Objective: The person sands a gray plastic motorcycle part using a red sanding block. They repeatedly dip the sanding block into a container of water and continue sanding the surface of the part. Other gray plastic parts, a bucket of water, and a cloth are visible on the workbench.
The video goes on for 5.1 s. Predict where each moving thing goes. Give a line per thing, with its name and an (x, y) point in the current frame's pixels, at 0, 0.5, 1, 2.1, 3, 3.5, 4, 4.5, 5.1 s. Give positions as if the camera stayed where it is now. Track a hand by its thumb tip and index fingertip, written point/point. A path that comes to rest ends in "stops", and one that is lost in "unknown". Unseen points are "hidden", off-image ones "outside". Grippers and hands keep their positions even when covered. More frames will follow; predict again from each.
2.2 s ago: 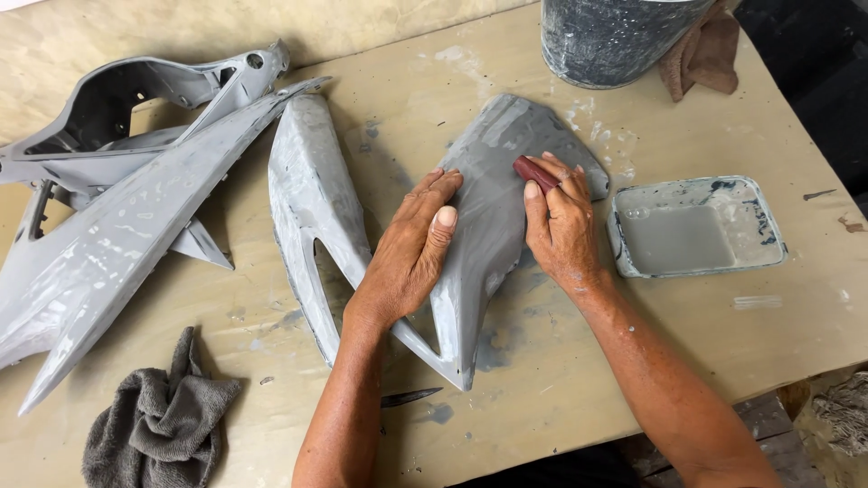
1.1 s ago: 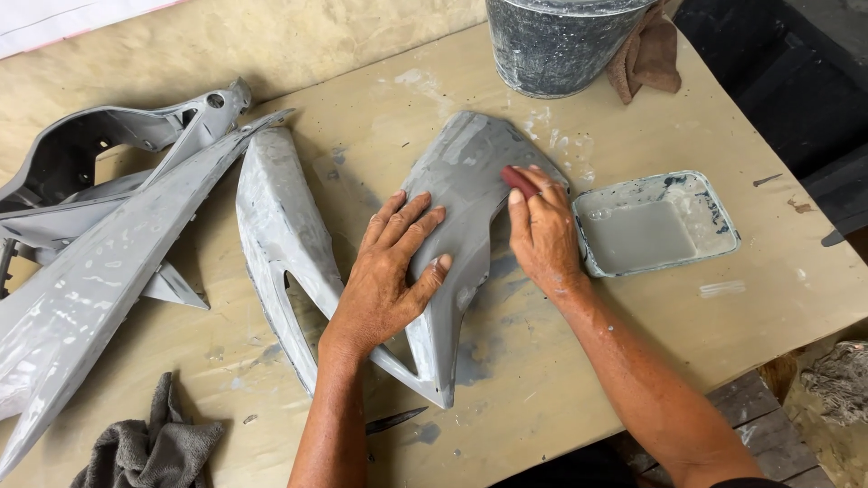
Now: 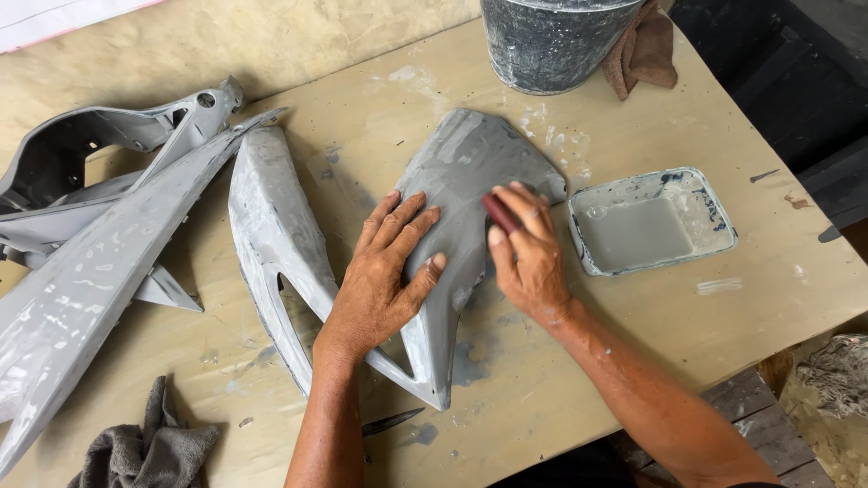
red sanding block: (500, 213) (473, 240) (471, 244) (464, 245) (456, 258) (480, 224) (458, 255) (466, 240) (467, 238)
left hand: (444, 259)/(439, 214) (427, 243)/(439, 210) (426, 245)/(438, 213) (422, 240)/(434, 210) stops
right hand: (496, 226)/(486, 206) (469, 253)/(456, 224) (466, 258)/(457, 229) (461, 260)/(448, 234) (455, 267)/(442, 232) (481, 236)/(468, 205) (455, 270)/(438, 234) (461, 256)/(451, 226) (464, 254)/(451, 224)

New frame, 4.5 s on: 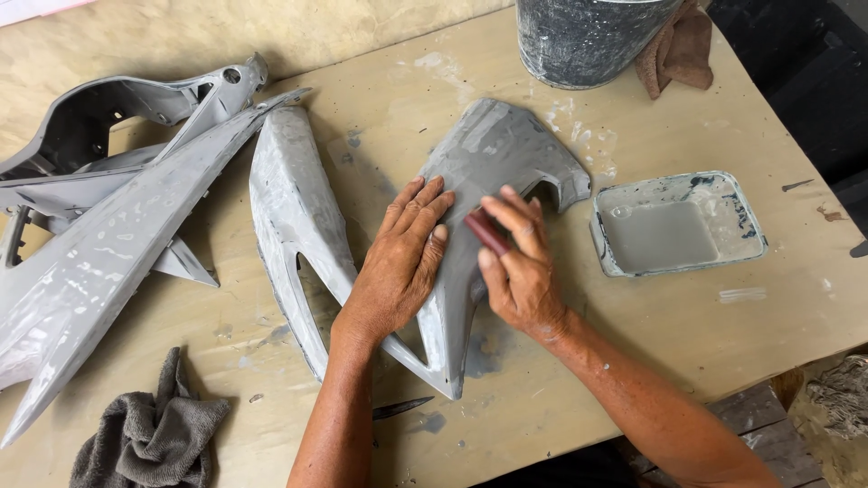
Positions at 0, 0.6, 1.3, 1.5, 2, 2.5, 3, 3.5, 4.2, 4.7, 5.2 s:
red sanding block: (488, 232) (490, 229) (485, 241) (507, 219) (509, 216) (492, 237) (491, 228) (509, 208) (487, 239) (498, 225) (482, 238)
right hand: (483, 247)/(474, 216) (486, 245)/(475, 214) (483, 257)/(469, 221) (505, 236)/(496, 202) (508, 233)/(497, 196) (490, 255)/(478, 220) (490, 243)/(476, 211) (508, 226)/(501, 193) (485, 255)/(472, 222) (495, 242)/(485, 206) (482, 255)/(467, 217)

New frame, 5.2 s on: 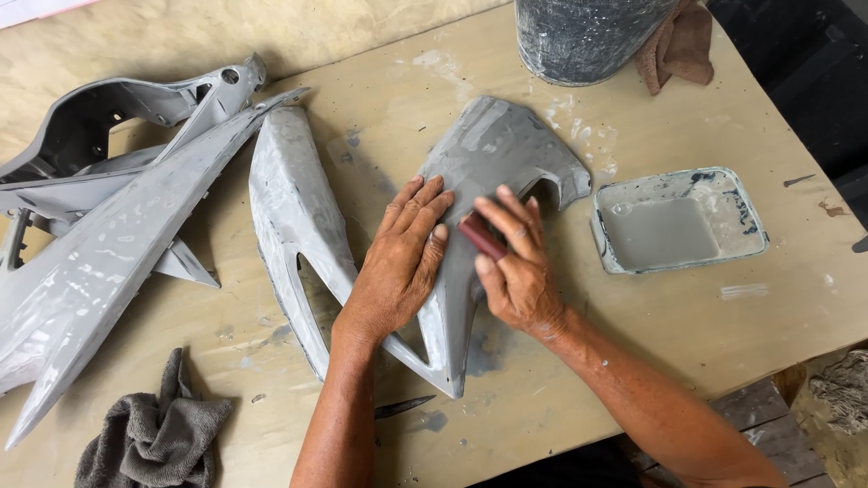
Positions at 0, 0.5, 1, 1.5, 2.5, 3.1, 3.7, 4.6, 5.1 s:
red sanding block: (481, 237) (495, 219) (478, 247) (480, 248) (493, 238) (507, 221) (640, 197) (661, 212) (499, 250)
left hand: (443, 229)/(454, 198) (442, 228)/(452, 198) (441, 228)/(452, 199) (444, 230)/(454, 201) (445, 231)/(456, 200) (449, 232)/(458, 202) (558, 284)/(568, 240) (639, 250)/(634, 234) (450, 214)/(457, 189)
right hand: (481, 254)/(466, 216) (494, 238)/(484, 201) (472, 266)/(459, 225) (473, 269)/(461, 227) (491, 257)/(478, 218) (506, 238)/(495, 200) (628, 204)/(658, 248) (667, 224)/(673, 227) (491, 283)/(487, 243)

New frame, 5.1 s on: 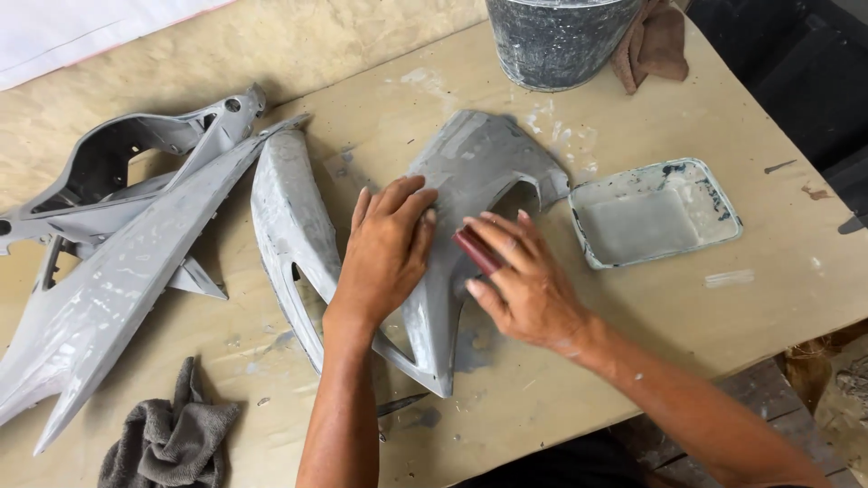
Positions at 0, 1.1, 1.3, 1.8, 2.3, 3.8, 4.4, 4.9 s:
red sanding block: (477, 249) (463, 290) (466, 263) (463, 255) (455, 282) (460, 252) (473, 231) (462, 251)
right hand: (471, 280)/(466, 244) (463, 300)/(439, 278) (467, 277)/(442, 251) (467, 267)/(440, 243) (456, 296)/(427, 273) (462, 267)/(438, 237) (472, 250)/(458, 213) (462, 267)/(441, 237)

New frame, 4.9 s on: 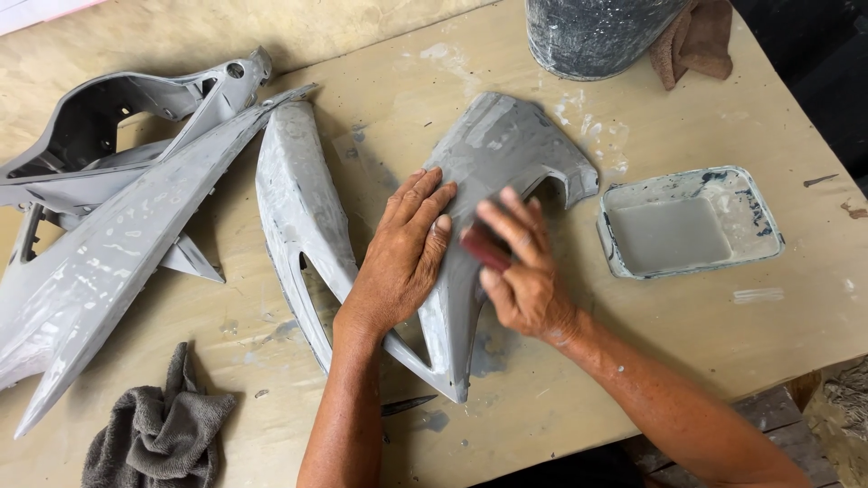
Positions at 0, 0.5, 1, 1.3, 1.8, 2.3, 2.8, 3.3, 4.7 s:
red sanding block: (486, 248) (481, 263) (473, 284) (472, 282) (488, 244) (495, 233) (474, 276) (535, 195) (549, 209)
left hand: (446, 218)/(456, 187) (447, 218)/(457, 187) (446, 217)/(457, 187) (445, 217)/(455, 187) (447, 216)/(457, 186) (446, 218)/(456, 188) (446, 216)/(456, 187) (449, 218)/(459, 187) (447, 215)/(442, 215)
right hand: (485, 266)/(462, 231) (483, 277)/(456, 249) (471, 304)/(447, 269) (469, 304)/(446, 267) (485, 266)/(466, 223) (493, 258)/(476, 213) (471, 293)/(456, 263) (528, 218)/(520, 192) (521, 215)/(543, 217)

